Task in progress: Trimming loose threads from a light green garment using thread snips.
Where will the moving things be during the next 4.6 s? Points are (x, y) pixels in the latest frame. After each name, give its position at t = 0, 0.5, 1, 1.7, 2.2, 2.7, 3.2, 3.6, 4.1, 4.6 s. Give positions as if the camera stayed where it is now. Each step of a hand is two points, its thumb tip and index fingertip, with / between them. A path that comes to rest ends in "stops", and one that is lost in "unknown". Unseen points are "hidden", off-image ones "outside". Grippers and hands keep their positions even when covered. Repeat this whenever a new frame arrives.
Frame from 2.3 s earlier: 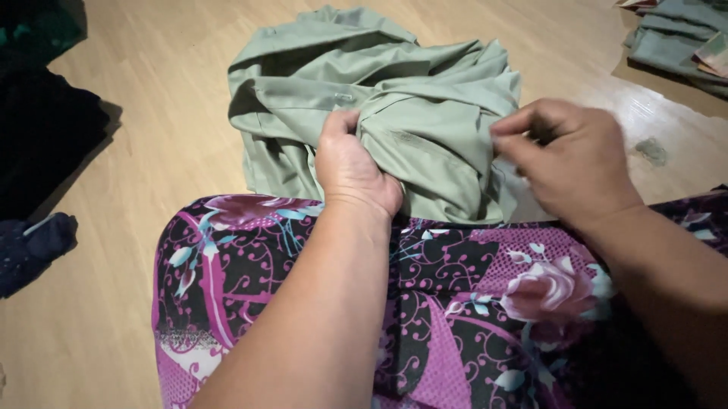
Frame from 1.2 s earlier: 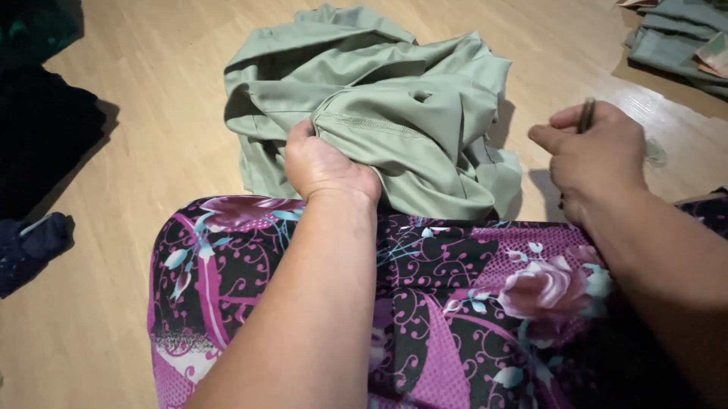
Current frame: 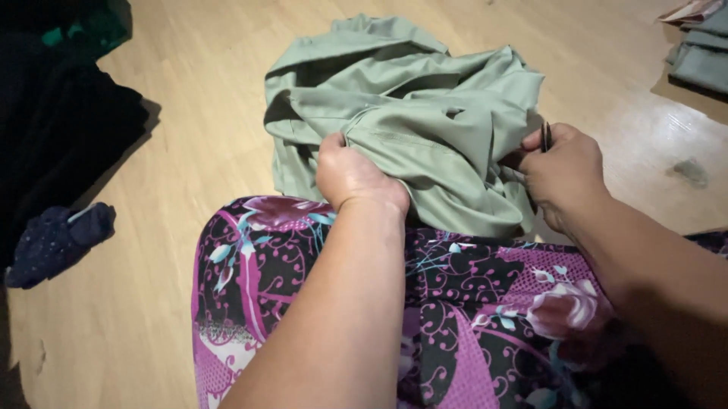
light green garment: (400, 119) (400, 119) (408, 121) (413, 124) (394, 118) (381, 115) (393, 109) (389, 115) stops
black thread snips: (546, 141) (597, 212) (598, 219) (563, 224) (557, 231) (610, 193) (591, 87) (618, 132) (539, 130) (616, 126)
left hand: (370, 124)/(356, 119) (367, 124)/(347, 117) (363, 126)/(336, 115) (504, 216)/(492, 146) (334, 143)/(327, 135) (530, 154)/(521, 100) (479, 146)/(472, 153) (466, 132)/(452, 148) (493, 164)/(519, 111) (491, 159)/(489, 153)
right hand: (517, 164)/(527, 148) (627, 190)/(628, 187) (649, 208)/(635, 187) (543, 199)/(543, 200) (497, 193)/(500, 182) (549, 165)/(571, 171) (507, 108)/(528, 94) (541, 107)/(548, 114) (499, 148)/(516, 165) (566, 111)/(566, 140)

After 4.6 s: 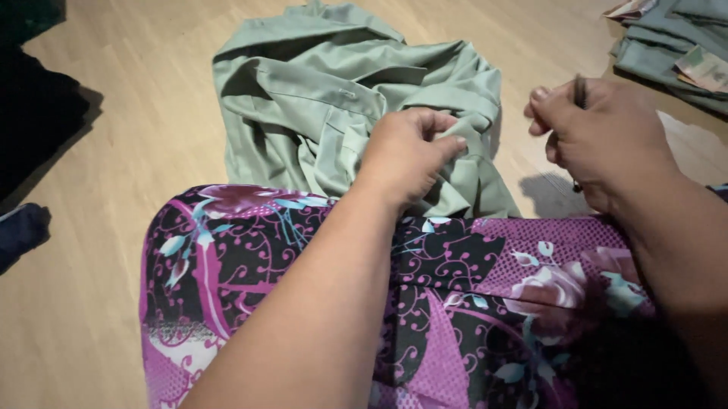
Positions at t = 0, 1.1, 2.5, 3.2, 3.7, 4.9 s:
light green garment: (358, 102) (354, 109) (366, 107) (384, 115) (399, 111) (416, 90)
black thread snips: (579, 105) (510, 148) (591, 159) (589, 122) hidden hidden
left hand: (462, 142)/(460, 136) (445, 130)/(436, 120) (331, 120)/(318, 121) (321, 107)/(262, 176) (375, 97)/(338, 127) (441, 137)/(428, 116)
right hand: (533, 91)/(533, 120) (467, 155)/(470, 139) (581, 126)/(597, 105) (544, 98)/(550, 102) (448, 201)/(438, 168) (521, 128)/(536, 106)

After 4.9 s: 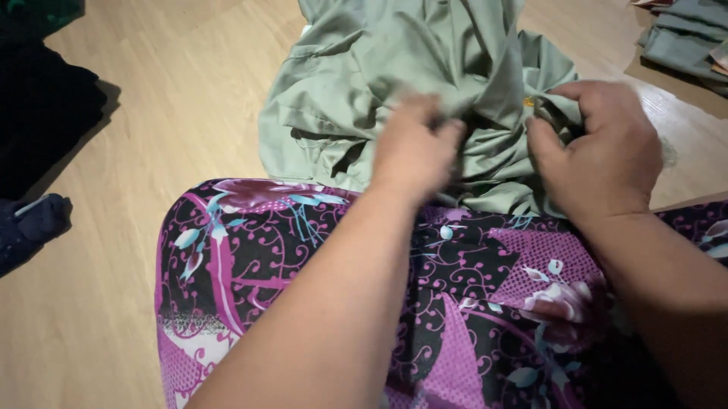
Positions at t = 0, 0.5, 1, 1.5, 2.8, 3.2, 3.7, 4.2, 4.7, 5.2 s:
light green garment: (432, 80) (443, 93) (451, 91) (447, 90) (406, 71) (419, 81) (415, 67) (457, 86) (513, 91) (515, 94)
black thread snips: hidden (589, 132) (622, 146) (596, 178) hidden (467, 68) hidden hidden hidden (714, 68)
left hand: (457, 128)/(444, 107) (402, 116)/(401, 103) (432, 115)/(401, 80) (364, 102)/(376, 103) (315, 66)/(363, 83) (304, 57)/(370, 50) (387, 60)/(379, 81) (311, 83)/(347, 98) (304, 93)/(316, 112) (461, 119)/(437, 98)
right hand: (541, 120)/(558, 97) (530, 141)/(573, 102) (571, 163)/(575, 120) (577, 194)/(552, 147) (412, 91)/(414, 56) (426, 59)/(429, 67) (426, 81)/(429, 67) (477, 97)/(472, 88) (656, 61)/(662, 74) (641, 72)/(691, 41)

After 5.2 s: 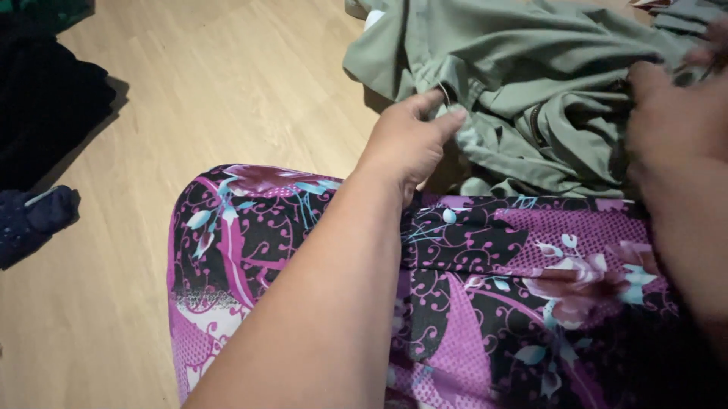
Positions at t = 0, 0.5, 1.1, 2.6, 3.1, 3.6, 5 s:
light green garment: (518, 91) (504, 85) (525, 92) (486, 96) (482, 98) (483, 103) (470, 103)
black thread snips: (711, 66) (545, 117) hidden (673, 150) (643, 122) (613, 94) (591, 84)
left hand: (465, 113)/(441, 95) (450, 108)/(446, 84) (434, 96)/(421, 70) (338, 97)/(339, 103) (345, 79)/(345, 110) (397, 92)/(384, 44) (440, 121)/(438, 126)
right hand: (640, 70)/(688, 40) (506, 126)/(509, 117) (473, 176)/(473, 143) (635, 56)/(638, 54) (515, 100)/(540, 82) (558, 94)/(571, 98) (548, 105)/(545, 79)

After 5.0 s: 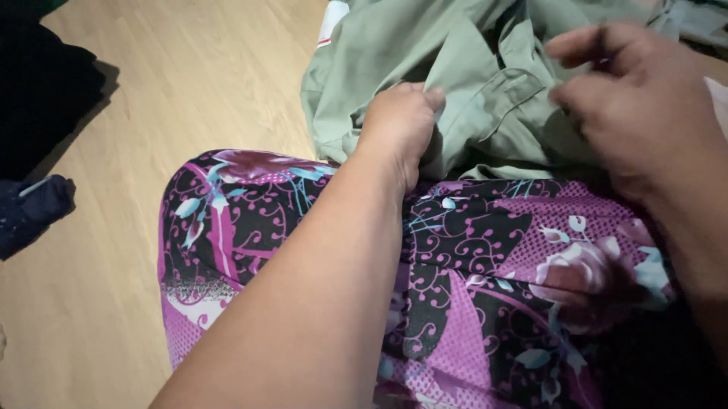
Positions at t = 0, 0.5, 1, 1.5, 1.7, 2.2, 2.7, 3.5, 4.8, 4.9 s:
light green garment: (472, 80) (469, 81) (477, 71) (485, 69) (482, 70) (481, 73) (481, 79) (488, 78) (465, 72) (469, 75)
black thread snips: (603, 55) (587, 75) (542, 113) (508, 133) (517, 124) (560, 97) (596, 75) (669, 47) (594, 105) (624, 87)
left hand: (440, 99)/(438, 105) (430, 98)/(428, 102) (476, 125)/(467, 111) (477, 145)/(455, 99) (473, 139)/(453, 99) (470, 110)/(458, 60) (461, 111)/(442, 77) (499, 111)/(464, 94) (432, 110)/(434, 81) (430, 96)/(434, 81)
right hand: (555, 79)/(554, 50) (547, 97)/(540, 101) (508, 132)/(505, 114) (494, 145)/(499, 137) (501, 134)/(505, 136) (518, 105)/(513, 105) (551, 84)/(546, 103) (614, 46)/(625, 64) (534, 141)/(541, 146) (549, 106)/(548, 99)

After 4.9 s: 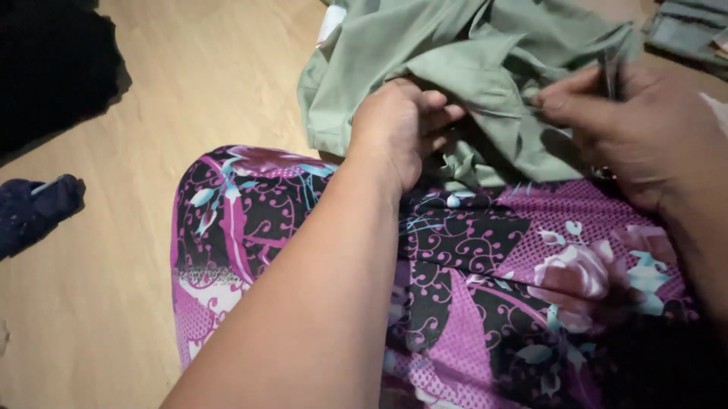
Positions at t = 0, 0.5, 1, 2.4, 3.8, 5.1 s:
light green garment: (466, 80) (467, 83) (459, 70) (457, 92) (451, 87) (453, 80)
black thread snips: (611, 91) (539, 113) (580, 99) (540, 98) (530, 89) (550, 86)
left hand: (430, 99)/(434, 86) (503, 128)/(473, 141) (306, 66)/(320, 52) (420, 55)/(422, 69) (464, 116)/(458, 112) (515, 130)/(491, 104)
right hand: (541, 108)/(540, 103) (499, 136)/(487, 129) (552, 112)/(564, 70) (497, 128)/(508, 109) (500, 102)/(504, 100) (510, 103)/(515, 105)

